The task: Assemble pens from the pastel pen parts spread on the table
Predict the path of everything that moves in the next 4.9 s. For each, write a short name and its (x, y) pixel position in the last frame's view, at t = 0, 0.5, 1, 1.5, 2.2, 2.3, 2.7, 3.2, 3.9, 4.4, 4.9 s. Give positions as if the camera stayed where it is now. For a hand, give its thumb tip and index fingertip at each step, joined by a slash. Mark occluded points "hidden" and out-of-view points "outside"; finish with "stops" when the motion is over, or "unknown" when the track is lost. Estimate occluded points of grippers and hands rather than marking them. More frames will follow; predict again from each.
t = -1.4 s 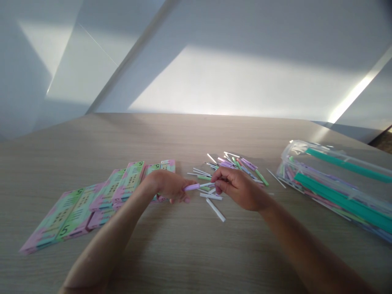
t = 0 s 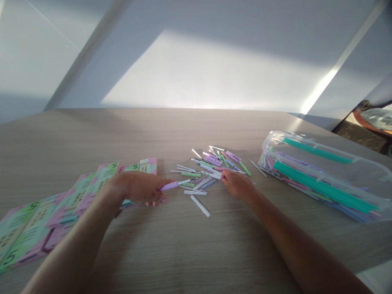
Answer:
purple pen front barrel: (170, 186) (172, 189) (172, 189) (173, 189) (174, 190) (173, 190) (174, 191) (174, 191) (176, 194) (174, 192) (171, 188)
white ink refill: (184, 182) (187, 185) (186, 186) (187, 185) (188, 187) (187, 187) (189, 187) (189, 188) (191, 191) (189, 189) (185, 184)
left hand: (156, 198)/(173, 194) (158, 199)/(171, 201) (160, 200)/(166, 205) (162, 201)/(165, 205) (167, 205)/(168, 206) (166, 205)/(169, 206) (167, 206)/(170, 207) (167, 206)/(173, 205) (167, 207)/(176, 207) (164, 205)/(172, 205) (158, 200)/(164, 205)
right hand: (223, 180)/(224, 181) (218, 182)/(220, 181) (224, 186)/(223, 184) (226, 187)/(226, 186) (219, 176)/(215, 175) (214, 177)/(212, 177) (207, 182)/(207, 182) (207, 184)/(206, 184) (196, 196)/(195, 186) (244, 154)/(243, 155) (240, 152)/(239, 154)

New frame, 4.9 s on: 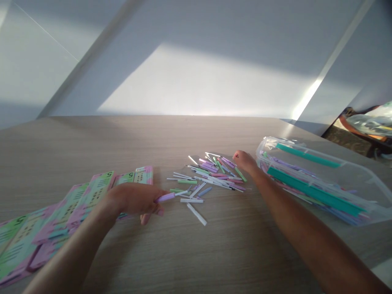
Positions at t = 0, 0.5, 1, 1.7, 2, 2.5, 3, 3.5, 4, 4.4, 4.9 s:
right hand: (235, 158)/(235, 161) (222, 163)/(222, 165) (227, 163)/(223, 161) (257, 159)/(251, 158) (248, 166)/(247, 167) (185, 201)/(182, 188) (179, 201)/(178, 201) (184, 210)/(181, 189) (192, 198)/(190, 182) (270, 142)/(272, 143) (219, 158)/(219, 160)

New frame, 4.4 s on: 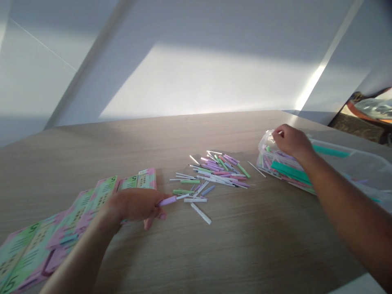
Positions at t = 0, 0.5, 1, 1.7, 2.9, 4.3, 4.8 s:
purple pen front barrel: (168, 201) (166, 199) (167, 200) (172, 203) (175, 207) (179, 211) (178, 212)
purple pen upper barrel: hidden hidden hidden (214, 191) (193, 202) (199, 207) (198, 207)
left hand: (158, 215)/(160, 221) (157, 214)/(160, 217) (155, 213)/(165, 214) (163, 217)/(166, 220) (167, 225)/(177, 218) (168, 228)/(180, 222) (169, 229)/(180, 222)
right hand: (272, 135)/(274, 136) (220, 155)/(220, 157) unknown

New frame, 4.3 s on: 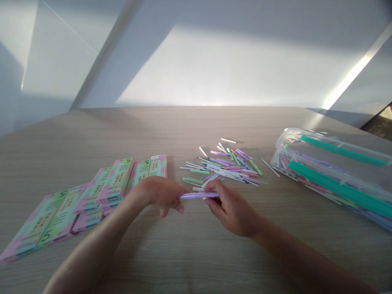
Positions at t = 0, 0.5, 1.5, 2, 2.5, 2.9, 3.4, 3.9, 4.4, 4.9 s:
purple pen front barrel: (189, 196) (188, 197) (189, 198) (191, 199) (191, 200) (190, 200) (229, 190) (230, 194) stops
purple pen upper barrel: (209, 195) (208, 195) (210, 196) (212, 198) (210, 198) (218, 183) (230, 163) (241, 166) stops
left hand: (178, 210)/(188, 206) (179, 211)/(189, 207) (180, 212)/(189, 209) (178, 211)/(190, 210) (179, 212)/(190, 210) (179, 205)/(185, 204) (181, 206)/(193, 196) (184, 211)/(194, 202) (184, 212)/(193, 204) (184, 212)/(194, 207)
right hand: (208, 202)/(205, 194) (208, 201)/(206, 198) (212, 203)/(211, 199) (211, 205)/(212, 201) (210, 203)/(210, 201) (199, 204)/(193, 202) (232, 166)/(225, 171) (243, 155)/(244, 177) stops

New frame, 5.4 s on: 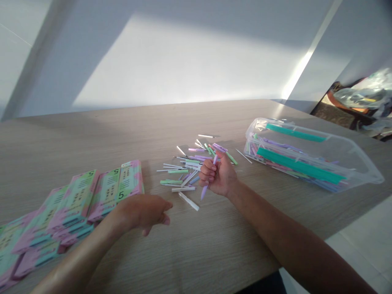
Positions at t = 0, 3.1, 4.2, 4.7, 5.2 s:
purple pen front barrel: (205, 190) (143, 246) stops
purple pen upper barrel: (215, 160) (143, 228) hidden hidden hidden
left hand: (161, 219)/(171, 211) (161, 221)/(165, 216) (162, 218)/(172, 198) (163, 217)/(172, 198) (164, 218)/(171, 201)
right hand: (216, 150)/(218, 169) (135, 234)/(136, 229) (206, 156)/(206, 157) (207, 165)/(208, 164) (202, 170)/(202, 168)

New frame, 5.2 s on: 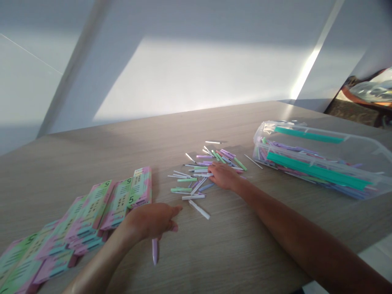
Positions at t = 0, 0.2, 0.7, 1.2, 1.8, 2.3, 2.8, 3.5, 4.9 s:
white pen front barrel: hidden (203, 171) (201, 169) (181, 197) (170, 209) (171, 210) (173, 212) (174, 214) (171, 208)
white pen upper barrel: hidden hidden hidden hidden hidden hidden (228, 165) hidden (212, 191)
white ink refill: hidden hidden hidden hidden hidden hidden hidden (200, 185) (192, 199)
left hand: (174, 227)/(181, 209) (174, 226)/(181, 211) (173, 225)/(181, 208) (180, 219)/(184, 200) (168, 220)/(177, 190) (169, 222)/(178, 191) (169, 225)/(180, 197) (169, 231)/(180, 200) (166, 228)/(177, 210)
right hand: (210, 176)/(210, 174) (211, 171)/(211, 171) (210, 166)/(206, 165) (186, 190)/(184, 196) (215, 175)/(214, 176) (219, 187)/(220, 187) (228, 170)/(224, 168) (207, 180)/(206, 179) (211, 195)/(207, 194)

